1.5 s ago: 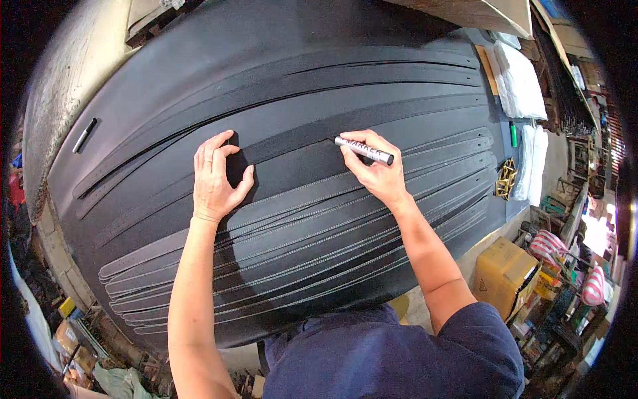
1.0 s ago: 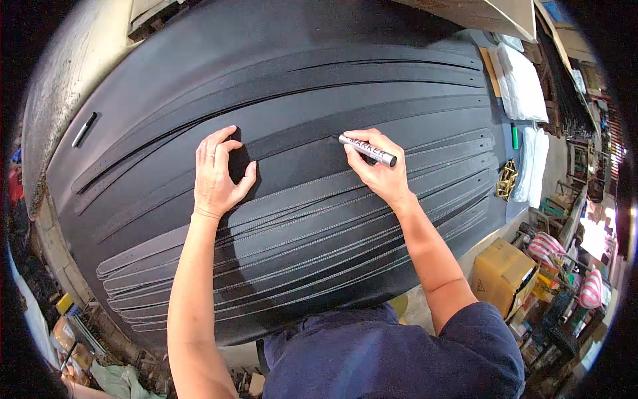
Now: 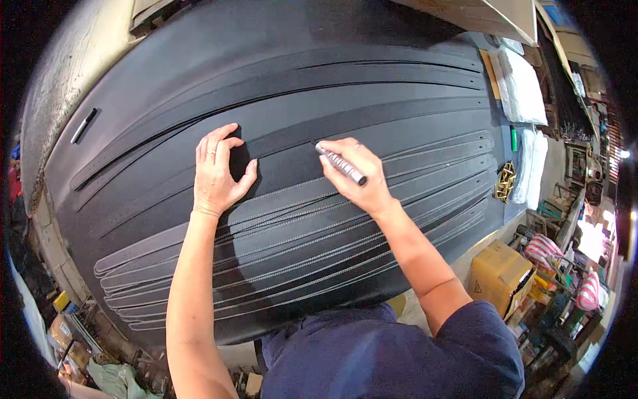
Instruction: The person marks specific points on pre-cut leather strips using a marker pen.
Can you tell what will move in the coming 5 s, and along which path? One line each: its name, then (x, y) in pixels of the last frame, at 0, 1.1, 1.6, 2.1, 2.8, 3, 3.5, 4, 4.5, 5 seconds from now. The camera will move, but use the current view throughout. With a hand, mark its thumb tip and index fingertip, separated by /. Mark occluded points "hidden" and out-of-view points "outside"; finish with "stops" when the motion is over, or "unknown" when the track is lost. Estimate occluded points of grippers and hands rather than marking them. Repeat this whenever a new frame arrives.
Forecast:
silver marker pen: (341, 165) (405, 135) (408, 132) (403, 135) (403, 133) (401, 135) (396, 139) (412, 116) (397, 120) (469, 209)
right hand: (326, 159)/(324, 143) (384, 128)/(385, 128) (386, 123)/(386, 126) (382, 129)/(384, 126) (380, 128)/(380, 125) (378, 130)/(379, 125) (372, 135)/(377, 128) (390, 110)/(389, 108) (382, 113)/(384, 113) (462, 201)/(466, 195)

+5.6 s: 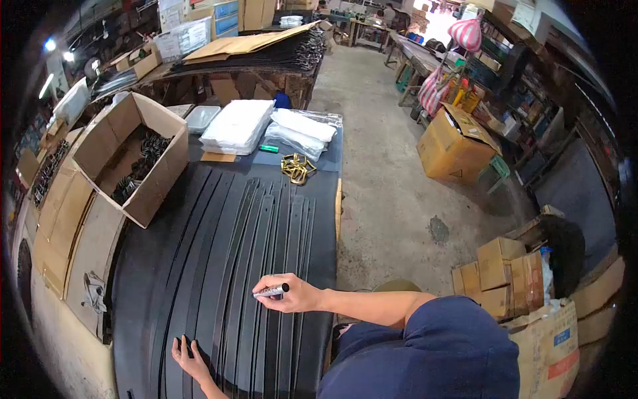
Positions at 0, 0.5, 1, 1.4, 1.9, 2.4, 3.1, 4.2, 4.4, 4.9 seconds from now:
silver marker pen: (270, 291) (316, 285) (290, 266) (264, 212) (217, 202) (214, 210) (211, 210) (210, 227) (212, 234) (214, 232)
left hand: (192, 343)/(182, 337) (194, 346)/(183, 339) (198, 347)/(184, 342) (210, 288)/(188, 282) unknown
right hand: (262, 301)/(256, 294) (304, 293)/(301, 286) (277, 274)/(271, 265) (255, 221)/(250, 215) (213, 213)/(215, 212) (210, 221)/(213, 220) (208, 223)/(210, 221) (208, 241)/(208, 239) (211, 246)/(211, 244) (212, 245)/(212, 244)

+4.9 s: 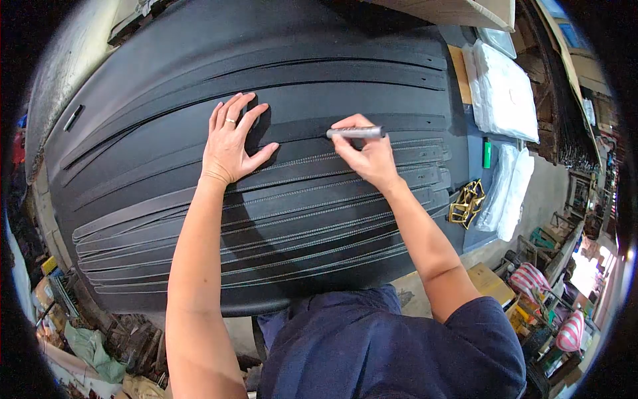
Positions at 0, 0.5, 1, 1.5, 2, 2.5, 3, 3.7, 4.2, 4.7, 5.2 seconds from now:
silver marker pen: (356, 133) (356, 135) (366, 128) (408, 134) (427, 140) (481, 141) (456, 134) (447, 128) (451, 129) stops
right hand: (332, 137)/(334, 133) (337, 138)/(337, 131) (344, 132)/(345, 128) (386, 134)/(388, 128) (407, 134)/(412, 128) (471, 127)/(472, 126) (443, 125)/(445, 123) (433, 119)/(435, 117) (437, 120)/(438, 119) (437, 119)/(439, 119) (445, 122)/(445, 125)

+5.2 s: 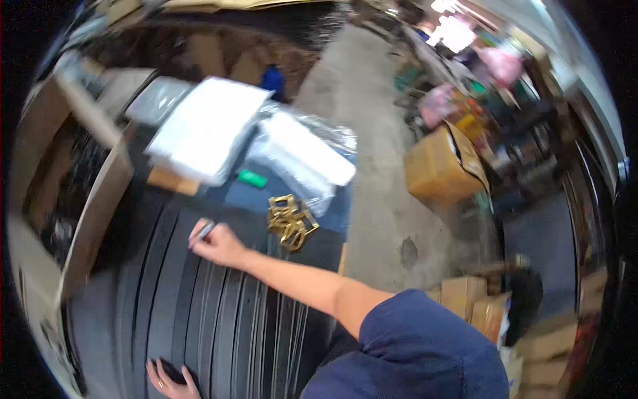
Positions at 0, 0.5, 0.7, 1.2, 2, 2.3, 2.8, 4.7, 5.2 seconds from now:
silver marker pen: (202, 233) (240, 215) (322, 216) (281, 272) outside outside outside hidden hidden
left hand: (183, 367)/(156, 359) (187, 367)/(161, 361) (179, 369)/(162, 362) outside/(176, 397) outside outside unknown
right hand: (192, 245)/(196, 243) (233, 227)/(234, 227) (299, 232)/(292, 223) (265, 286)/(244, 273) outside outside/(246, 394) outside unknown

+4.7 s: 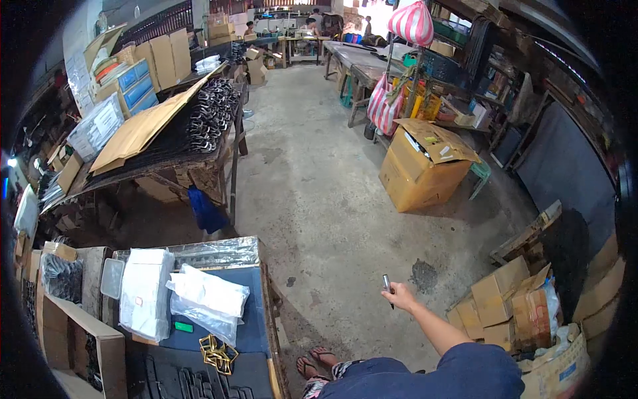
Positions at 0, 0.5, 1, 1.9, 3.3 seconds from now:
silver marker pen: hidden hidden (432, 221) (366, 231) (158, 364)

